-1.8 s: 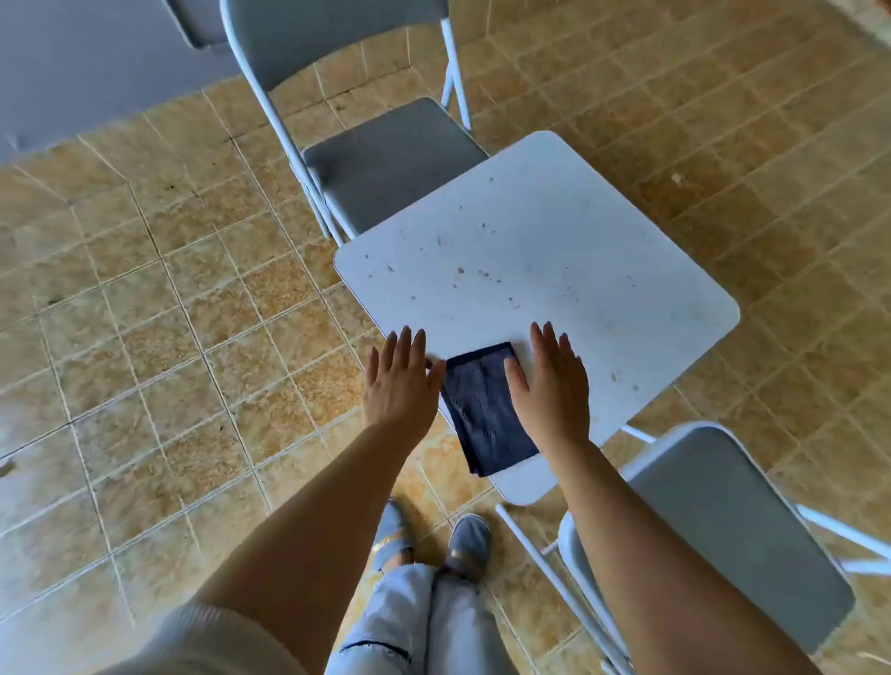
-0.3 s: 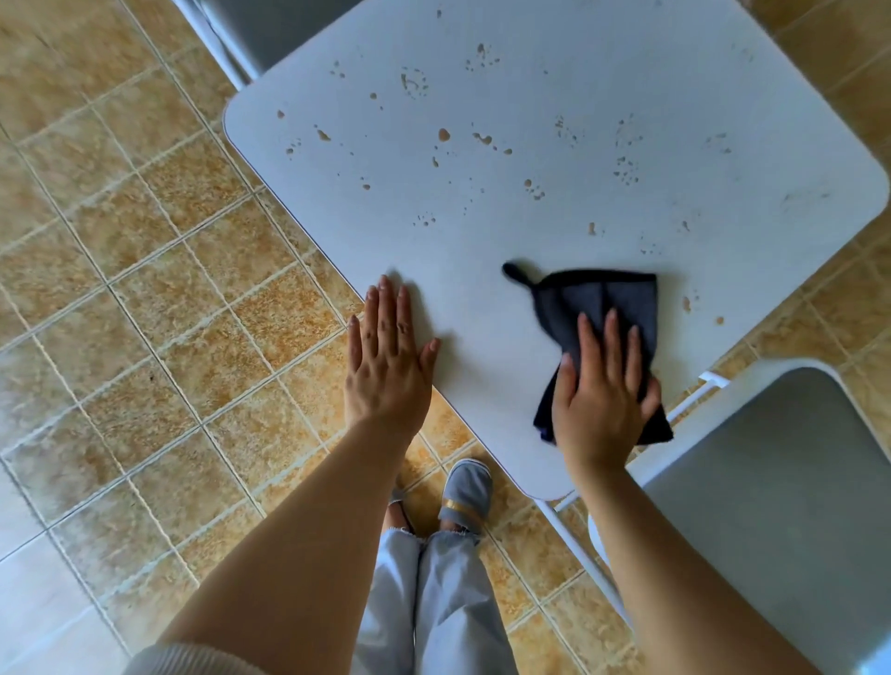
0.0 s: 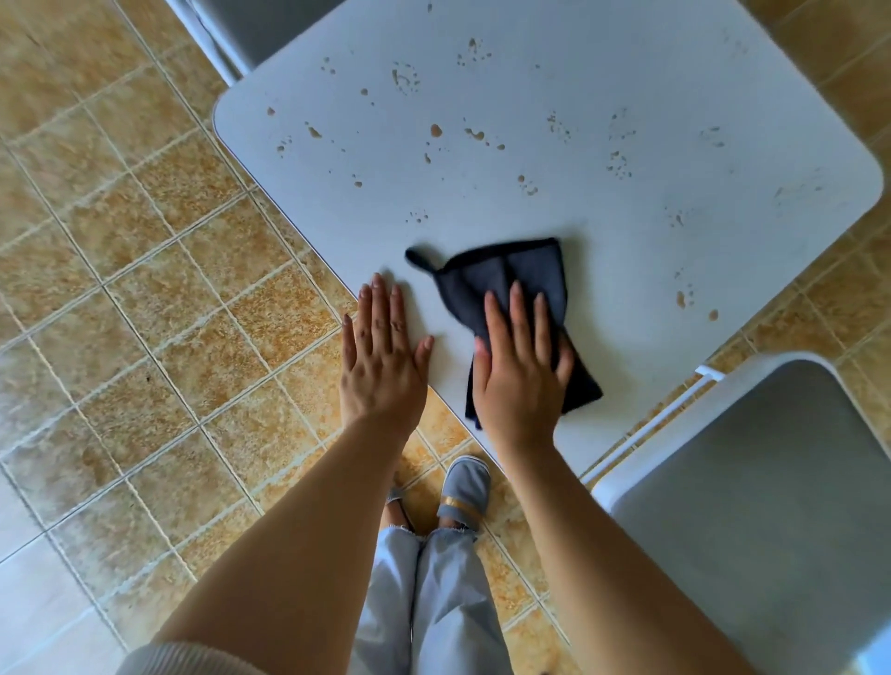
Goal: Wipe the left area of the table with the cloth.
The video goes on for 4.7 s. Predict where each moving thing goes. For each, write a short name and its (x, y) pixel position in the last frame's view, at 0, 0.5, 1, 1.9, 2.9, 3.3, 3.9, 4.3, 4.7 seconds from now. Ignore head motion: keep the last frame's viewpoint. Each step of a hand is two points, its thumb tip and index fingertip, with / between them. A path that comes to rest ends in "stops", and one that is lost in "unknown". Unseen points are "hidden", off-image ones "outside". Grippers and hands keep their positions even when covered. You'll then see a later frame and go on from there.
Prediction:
dark gray cleaning cloth: (515, 323) (582, 276) (673, 291) (645, 215) (716, 269) (657, 231) (735, 206) (805, 230) (696, 181)
left hand: (422, 332)/(384, 286) (428, 327)/(386, 284) (515, 280)/(482, 235) (513, 264)/(483, 223) (515, 263)/(487, 220) (541, 256)/(520, 215) (587, 248)/(576, 199) stops
right hand: (488, 337)/(502, 295) (544, 284)/(568, 252) (637, 292)/(667, 263) (599, 242)/(621, 205) (676, 274)/(698, 242) (617, 250)/(639, 218) (685, 222)/(708, 193) (766, 227)/(793, 203) (658, 207)/(671, 172)

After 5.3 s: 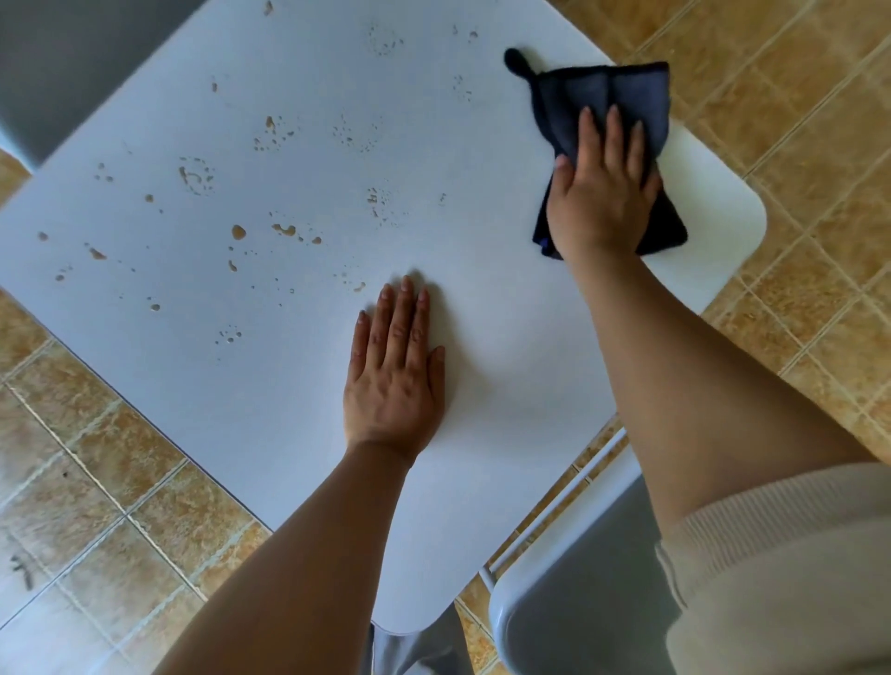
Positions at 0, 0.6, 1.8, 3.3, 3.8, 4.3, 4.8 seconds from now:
dark gray cleaning cloth: (604, 153) (588, 229) (390, 239) (276, 351) (371, 301) (387, 359) (272, 216)
left hand: (429, 346)/(409, 292) (429, 343)/(408, 290) (287, 414)/(256, 368) (195, 412)/(145, 370) (201, 408)/(149, 368) (185, 368)/(129, 340) (132, 347)/(75, 331)
right hand: (557, 163)/(581, 120) (541, 234)/(565, 192) (348, 255)/(368, 210) (250, 377)/(254, 325) (324, 307)/(352, 261) (365, 371)/(372, 324) (247, 248)/(245, 198)

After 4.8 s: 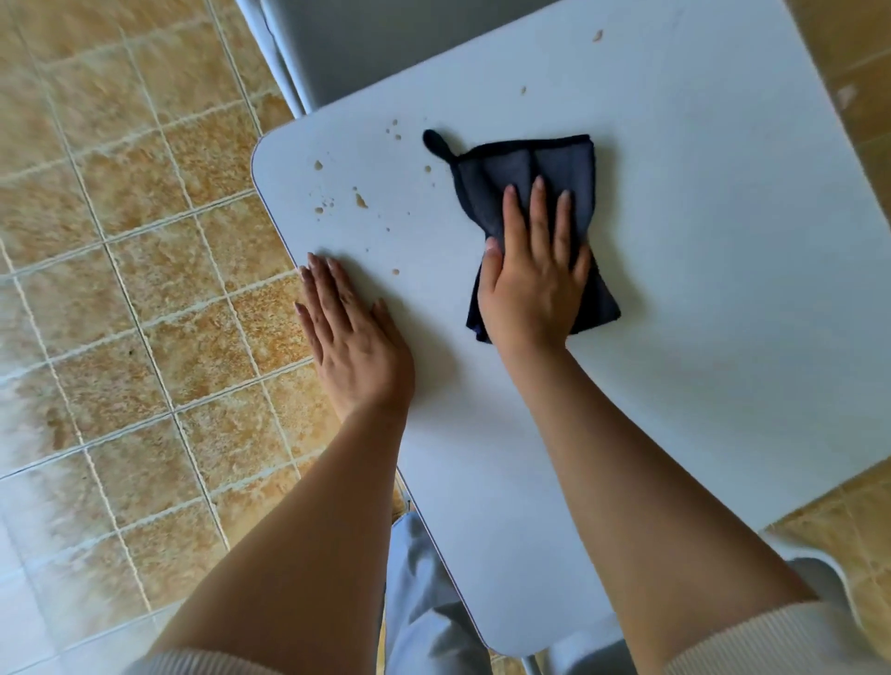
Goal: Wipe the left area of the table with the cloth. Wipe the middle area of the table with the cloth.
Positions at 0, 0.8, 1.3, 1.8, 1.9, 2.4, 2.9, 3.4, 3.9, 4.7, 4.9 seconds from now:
dark gray cleaning cloth: (533, 231) (458, 163) (520, 189) (375, 186) (387, 214) (503, 284) (490, 299) (469, 165) (510, 147) (520, 432) (594, 367)
left hand: (364, 301)/(318, 267) (364, 301)/(317, 267) (360, 307)/(319, 265) (360, 307)/(315, 268) (357, 313)/(309, 276) (355, 338)/(310, 295) (344, 271)/(303, 229) (343, 276)/(306, 231) (345, 275)/(308, 228) (394, 319)/(372, 264) (418, 312)/(400, 258)
right hand: (496, 250)/(514, 204) (426, 189)/(434, 142) (487, 198)/(506, 152) (358, 211)/(344, 165) (367, 235)/(352, 189) (470, 284)/(478, 238) (464, 313)/(469, 264) (434, 191)/(447, 143) (470, 159)/(488, 114) (488, 440)/(503, 394) (563, 359)/(595, 325)

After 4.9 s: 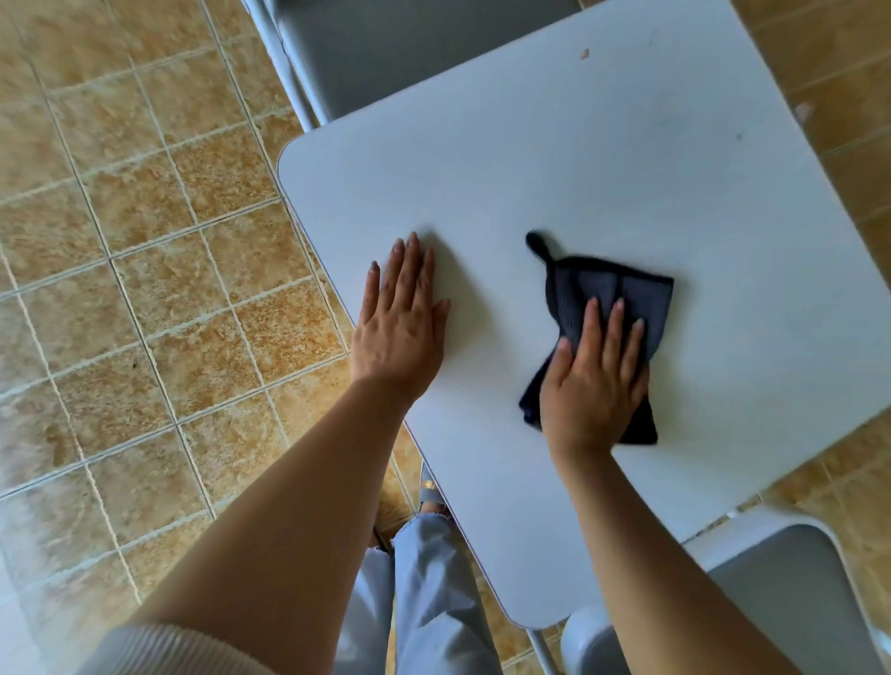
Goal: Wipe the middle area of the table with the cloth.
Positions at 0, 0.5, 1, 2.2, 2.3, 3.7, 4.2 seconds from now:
dark gray cleaning cloth: (599, 345) (620, 357) (637, 220) (723, 249) (760, 253) (662, 41) (600, 136)
left hand: (437, 296)/(418, 248) (519, 235)/(502, 185) (552, 184)/(534, 135) (572, 134)/(558, 84) (572, 135)/(558, 85) (567, 132)/(553, 84) (490, 121)/(467, 83)
right hand: (570, 339)/(597, 307) (601, 354)/(618, 316) (604, 224)/(627, 188) (697, 247)/(721, 218) (737, 238)/(764, 218) (628, 52)/(639, 20) (573, 141)/(582, 103)

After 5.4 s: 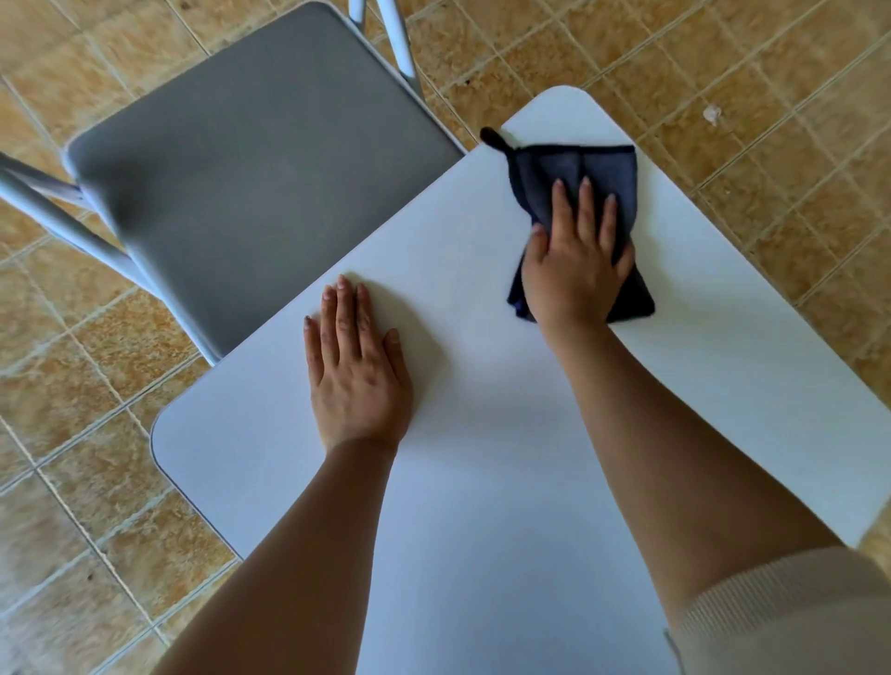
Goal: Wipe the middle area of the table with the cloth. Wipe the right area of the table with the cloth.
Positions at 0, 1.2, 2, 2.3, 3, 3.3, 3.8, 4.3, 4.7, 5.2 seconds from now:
dark gray cleaning cloth: (578, 227) (659, 526) (678, 457) (808, 432) (684, 311) (652, 201) (562, 247) (508, 412) (612, 407) (538, 462)
left hand: (377, 331)/(343, 289) (545, 376)/(520, 319) (544, 369)/(515, 317) (501, 304)/(473, 252) (499, 301)/(467, 251) (497, 302)/(466, 253) (491, 297)/(460, 255) (405, 446)/(372, 397) (403, 470)/(370, 420) (395, 473)/(360, 426)
right hand: (543, 227)/(563, 187) (631, 525)/(652, 482) (651, 457)/(671, 418) (778, 401)/(816, 383) (652, 307)/(675, 271) (614, 188)/(636, 151) (532, 261)/(534, 220) (482, 440)/(482, 391) (569, 401)/(586, 356) (513, 479)/(505, 431)

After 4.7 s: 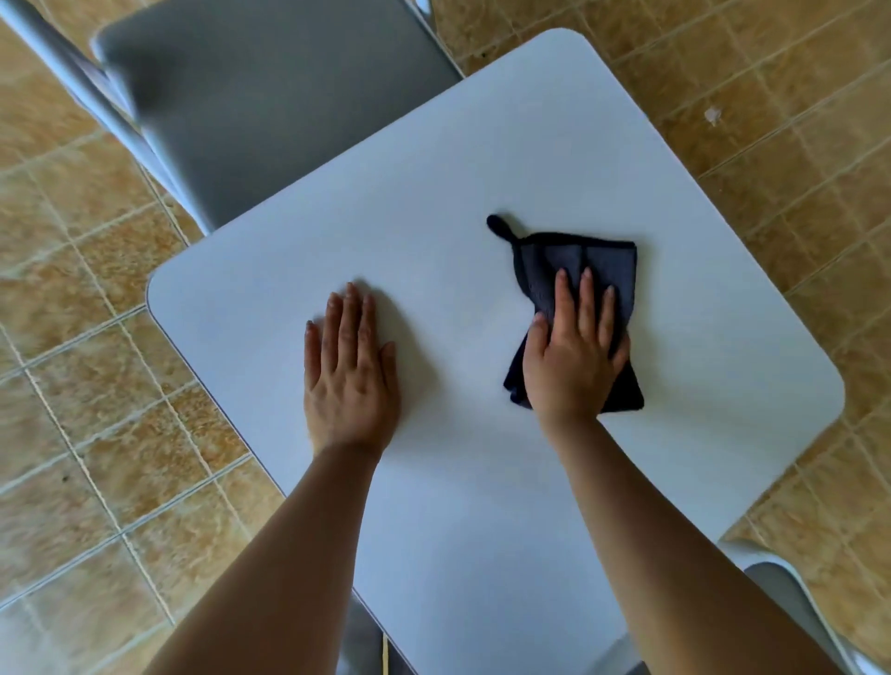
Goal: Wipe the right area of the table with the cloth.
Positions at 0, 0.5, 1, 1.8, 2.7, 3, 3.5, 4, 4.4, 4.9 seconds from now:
dark gray cleaning cloth: (575, 316) (501, 352) (495, 350) (415, 322) (369, 325) (433, 269) (393, 300) (281, 277) (312, 416) (483, 515)
left hand: (377, 343)/(352, 297) (370, 344)/(342, 301) (354, 380)/(325, 335) (330, 417)/(295, 373) (314, 431)/(281, 388) (315, 431)/(281, 385) (318, 431)/(283, 386) (293, 446)/(253, 405) (240, 473)/(187, 431) (353, 529)/(323, 469)
right hand: (536, 306)/(556, 269) (477, 366)/(475, 322) (458, 364)/(475, 324) (383, 344)/(388, 298) (350, 347)/(332, 304) (395, 277)/(401, 231) (372, 317)/(359, 276) (255, 314)/(240, 268) (293, 454)/(274, 410) (447, 516)/(467, 473)

